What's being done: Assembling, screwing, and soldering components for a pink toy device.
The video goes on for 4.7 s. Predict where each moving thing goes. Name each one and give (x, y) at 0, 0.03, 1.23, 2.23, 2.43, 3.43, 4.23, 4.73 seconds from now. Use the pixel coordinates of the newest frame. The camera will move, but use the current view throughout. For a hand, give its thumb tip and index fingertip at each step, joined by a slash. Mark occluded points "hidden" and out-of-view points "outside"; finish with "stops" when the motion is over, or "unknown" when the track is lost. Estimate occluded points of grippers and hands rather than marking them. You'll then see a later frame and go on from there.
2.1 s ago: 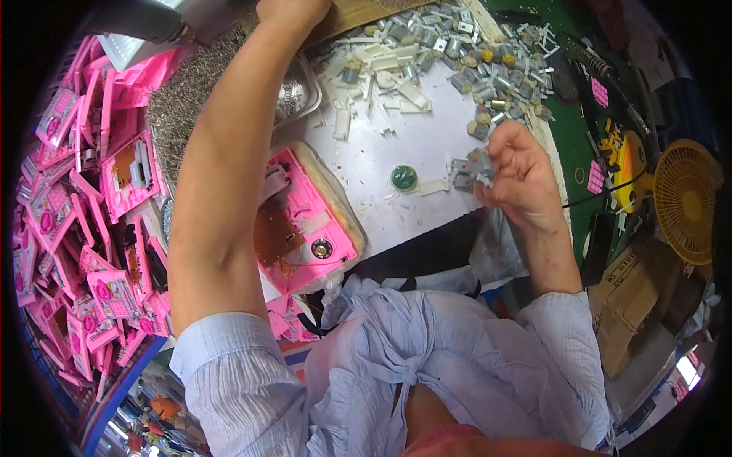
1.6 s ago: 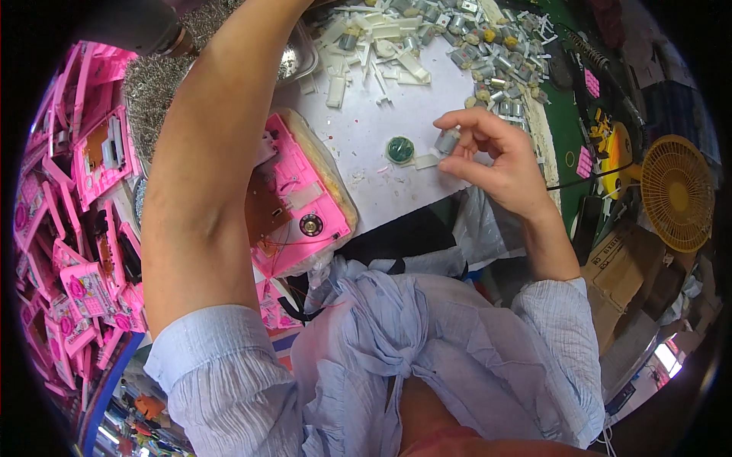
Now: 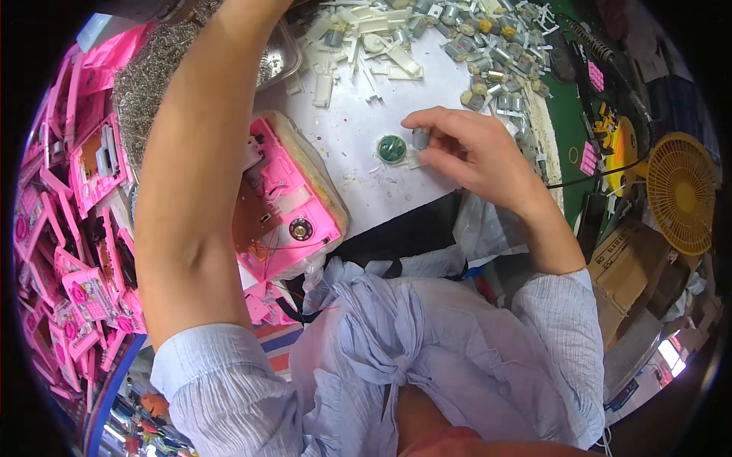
small silver motor: (421, 138) (419, 138) (322, 237) (310, 254) (322, 226) (285, 168) hidden hidden
left hand: outside outside (321, 260)/(299, 243) (301, 258)/(285, 257) (282, 240)/(261, 234) (232, 208)/(192, 185) (241, 225)/(225, 227) (259, 198)/(240, 176)
right hand: (428, 157)/(411, 124) (427, 156)/(409, 124) (329, 260)/(299, 217) (335, 255)/(307, 257) (345, 228)/(320, 223) (303, 168)/(287, 153) (241, 205)/(223, 205) (278, 173)/(269, 169)

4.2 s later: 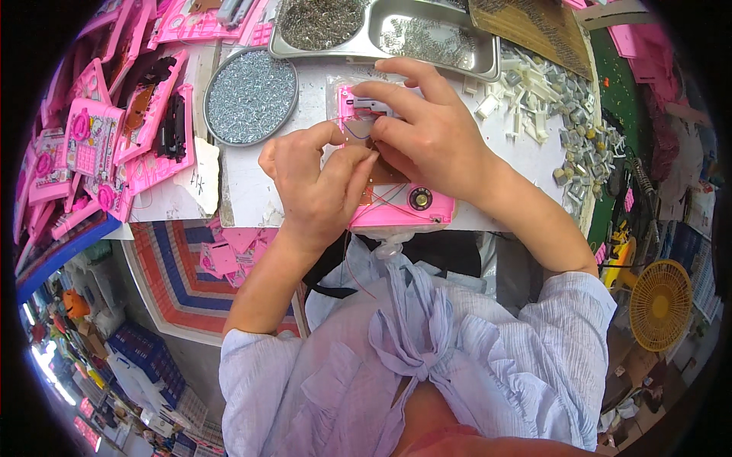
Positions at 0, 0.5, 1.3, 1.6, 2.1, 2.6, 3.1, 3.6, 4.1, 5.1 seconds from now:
black soldering iron: (643, 183) (643, 183) (643, 183) (643, 183) (652, 219) (507, 210) (506, 211) (503, 212) (500, 213) (509, 206)
left hand: (366, 159)/(362, 149) (417, 147)/(428, 119) (422, 146)/(424, 136) (426, 144)/(427, 138) (420, 151)/(420, 142) stops
right hand: (383, 142)/(370, 129) (435, 140)/(438, 132) (500, 172)/(507, 167) (642, 223)/(639, 217) (637, 259)/(642, 250) (507, 221)/(515, 202) (501, 219)/(511, 202) unknown

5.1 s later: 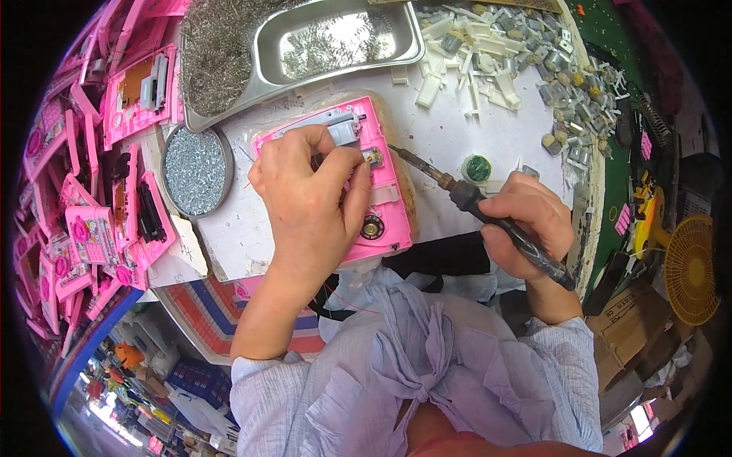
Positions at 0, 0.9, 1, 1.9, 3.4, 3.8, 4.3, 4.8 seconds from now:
black soldering iron: (480, 207) (463, 206) (461, 205) (475, 199) (357, 119) (359, 148) (396, 214) (393, 216)
left hand: (359, 170)/(352, 163) (362, 168)/(356, 162) (361, 167)/(356, 162) (348, 177)/(328, 141) (323, 174)/(323, 170) (320, 164)/(309, 161) stops
right hand: (479, 224)/(486, 201) (465, 214)/(461, 202) (467, 214)/(460, 204) (480, 211)/(479, 193) (345, 176)/(312, 129) (356, 191)/(329, 159) (423, 209)/(412, 197) (419, 212)/(405, 206)

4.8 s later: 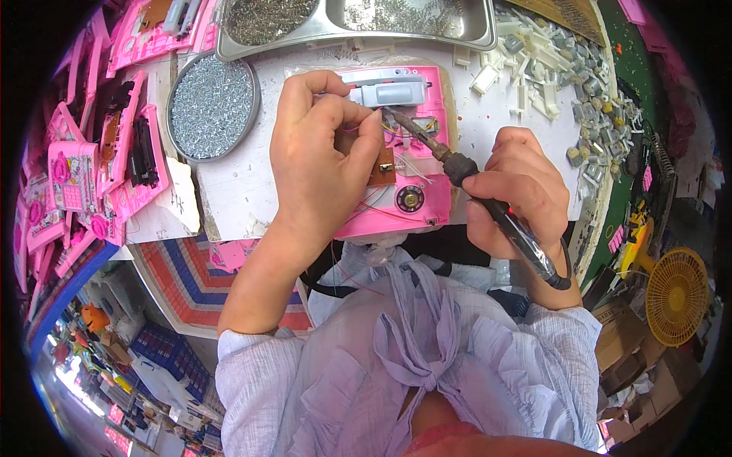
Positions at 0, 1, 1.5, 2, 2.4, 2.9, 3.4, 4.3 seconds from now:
black soldering iron: (475, 186) (493, 190) (496, 188) (481, 172) (477, 170) (478, 166) (488, 175) (546, 153)
left hand: (373, 118)/(361, 119) (371, 118)/(360, 119) (370, 123)/(357, 121) (367, 125)/(356, 121) (366, 127)/(355, 123) (366, 124)/(355, 121) (367, 123)/(355, 120) (401, 168)/(417, 156)
right hand: (471, 191)/(472, 180) (487, 193)/(493, 183) (491, 191)/(495, 179) (479, 179)/(474, 161) (473, 177)/(469, 160) (472, 178)/(474, 154) (481, 184)/(485, 162) (519, 180)/(540, 142)

